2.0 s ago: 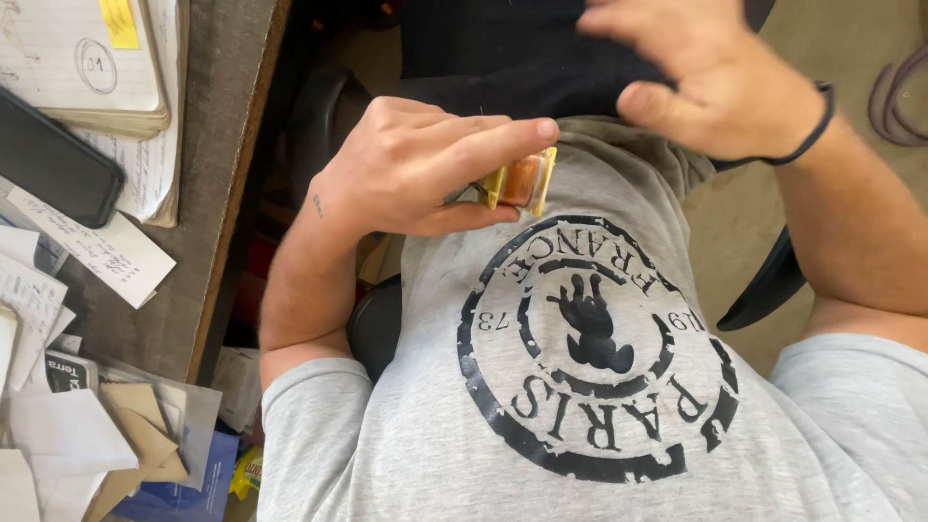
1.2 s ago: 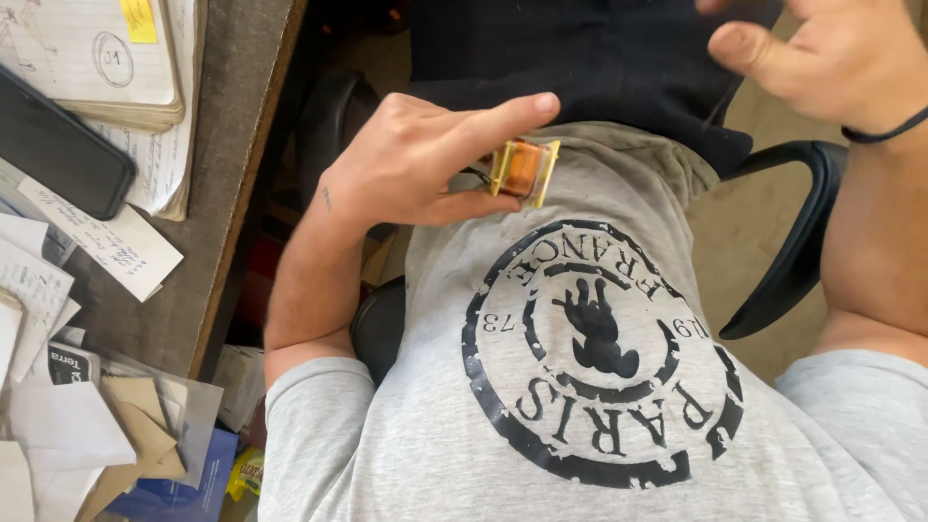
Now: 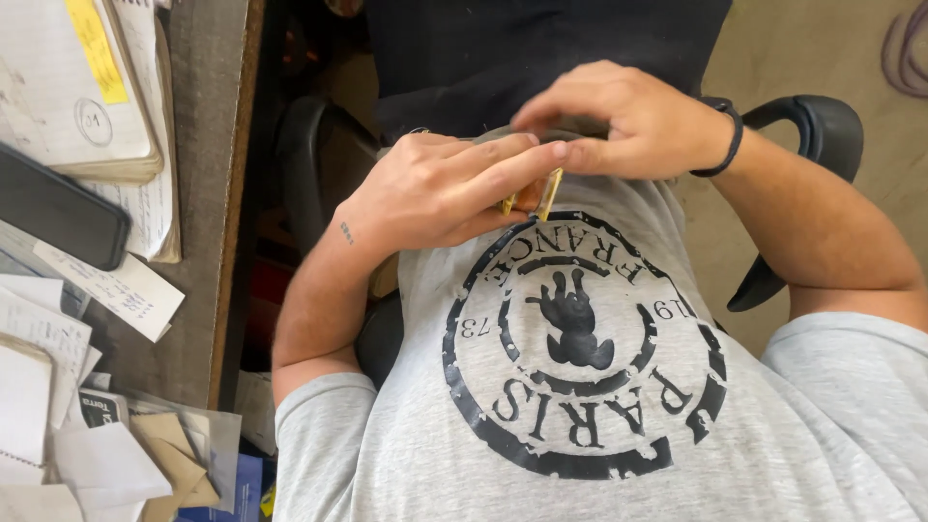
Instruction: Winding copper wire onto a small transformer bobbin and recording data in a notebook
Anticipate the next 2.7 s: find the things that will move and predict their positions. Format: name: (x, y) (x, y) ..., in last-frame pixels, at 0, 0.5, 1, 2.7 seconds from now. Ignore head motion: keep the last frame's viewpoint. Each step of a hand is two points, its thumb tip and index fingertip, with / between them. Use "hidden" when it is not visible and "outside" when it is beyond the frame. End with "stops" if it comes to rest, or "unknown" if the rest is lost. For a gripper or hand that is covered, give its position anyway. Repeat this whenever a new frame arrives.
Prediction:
yellow transformer bobbin with copper winding: (532, 193) (497, 137) (520, 189) (529, 194)
left hand: (524, 184)/(555, 142) (506, 176)/(487, 89) (524, 213)/(523, 152) (526, 210)/(536, 143)
right hand: (557, 156)/(524, 118) (569, 228)/(581, 219) unknown

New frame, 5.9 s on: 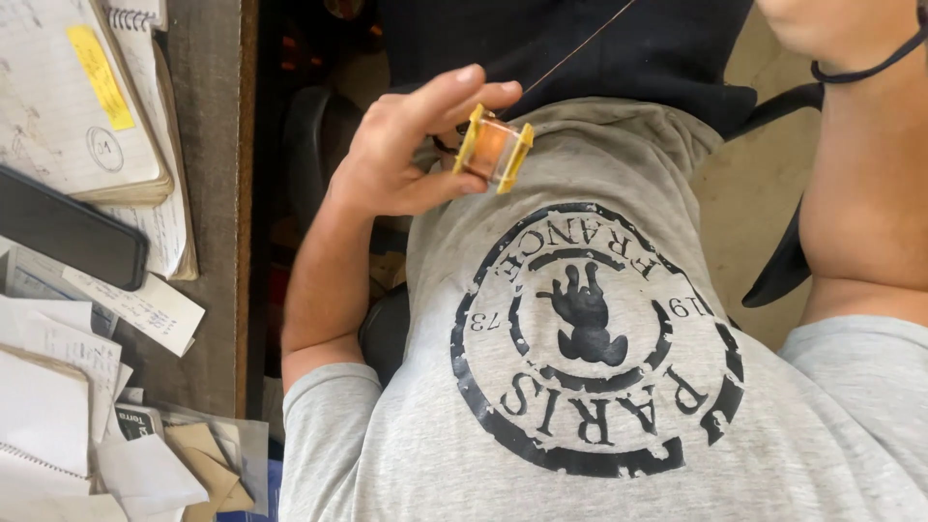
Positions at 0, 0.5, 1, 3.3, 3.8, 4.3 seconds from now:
yellow transformer bobbin with copper winding: (493, 149) (530, 147) (526, 171) (528, 150) (563, 162) (550, 176)
left hand: (485, 188)/(470, 71) (527, 182)/(531, 72) (520, 199)/(526, 115) (509, 176)/(519, 83) (531, 188)/(562, 82) (530, 201)/(562, 123)

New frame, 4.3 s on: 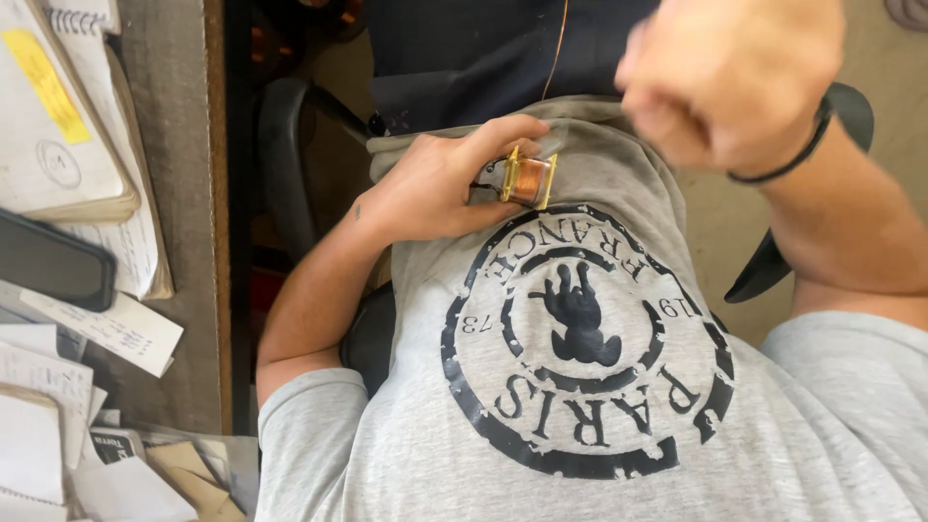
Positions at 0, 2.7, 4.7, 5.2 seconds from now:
yellow transformer bobbin with copper winding: (528, 180) (523, 185) (466, 163) (509, 147)
thin copper wire strand: (558, 49) hidden hidden (559, 183)
left hand: (510, 204)/(538, 127) (507, 200)/(543, 103) (469, 200)/(452, 39) (489, 181)/(512, 59)
right hand: (606, 136)/(607, 120) (621, 136)/(607, 61) unknown

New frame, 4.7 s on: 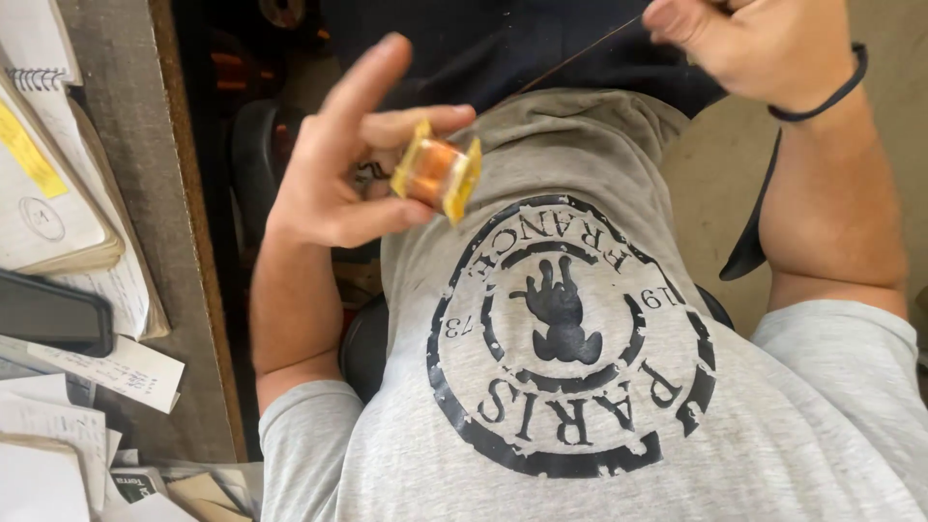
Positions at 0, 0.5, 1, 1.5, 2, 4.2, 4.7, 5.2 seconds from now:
yellow transformer bobbin with copper winding: (436, 171) (482, 149) (510, 174) (474, 113) (508, 170) (503, 174) (406, 101) (499, 152)
thin copper wire strand: hidden (535, 180) (585, 65) (516, 189) hidden hidden hidden (536, 119)
left hand: (446, 207)/(405, 50) (469, 185)/(471, 62) (497, 196)/(502, 101) (479, 159)/(445, 46) (503, 187)/(506, 110) (490, 188)/(509, 112) (409, 153)/(351, 11) (491, 178)/(484, 78)

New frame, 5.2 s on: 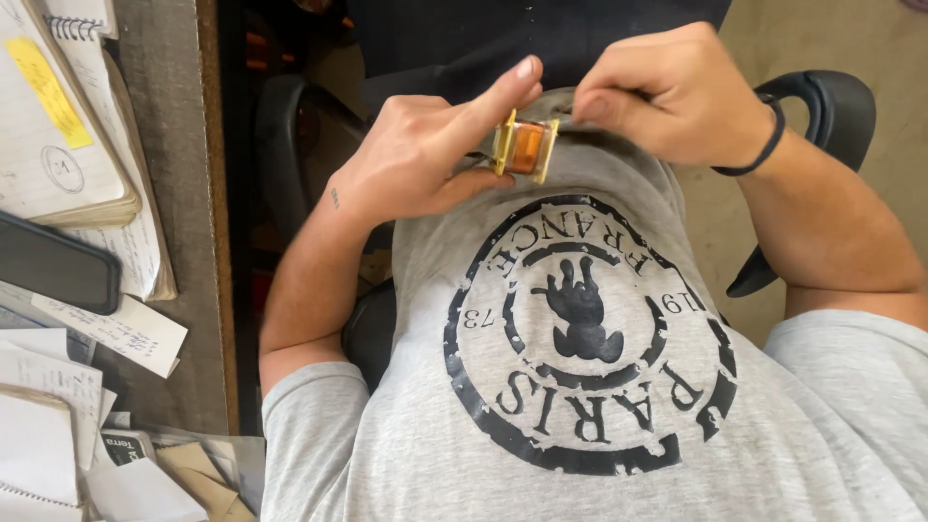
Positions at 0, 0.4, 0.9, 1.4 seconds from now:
yellow transformer bobbin with copper winding: (525, 148) (465, 140) (518, 124) (528, 171)
thin copper wire strand: (566, 119) (547, 43) hidden hidden
left hand: (513, 174)/(520, 72) (467, 177)/(371, 12) (515, 162)/(495, 54) (516, 182)/(515, 104)
right hand: (580, 103)/(578, 112) (622, 83)/(622, 84) (603, 186)/(597, 180) (624, 96)/(591, 11)

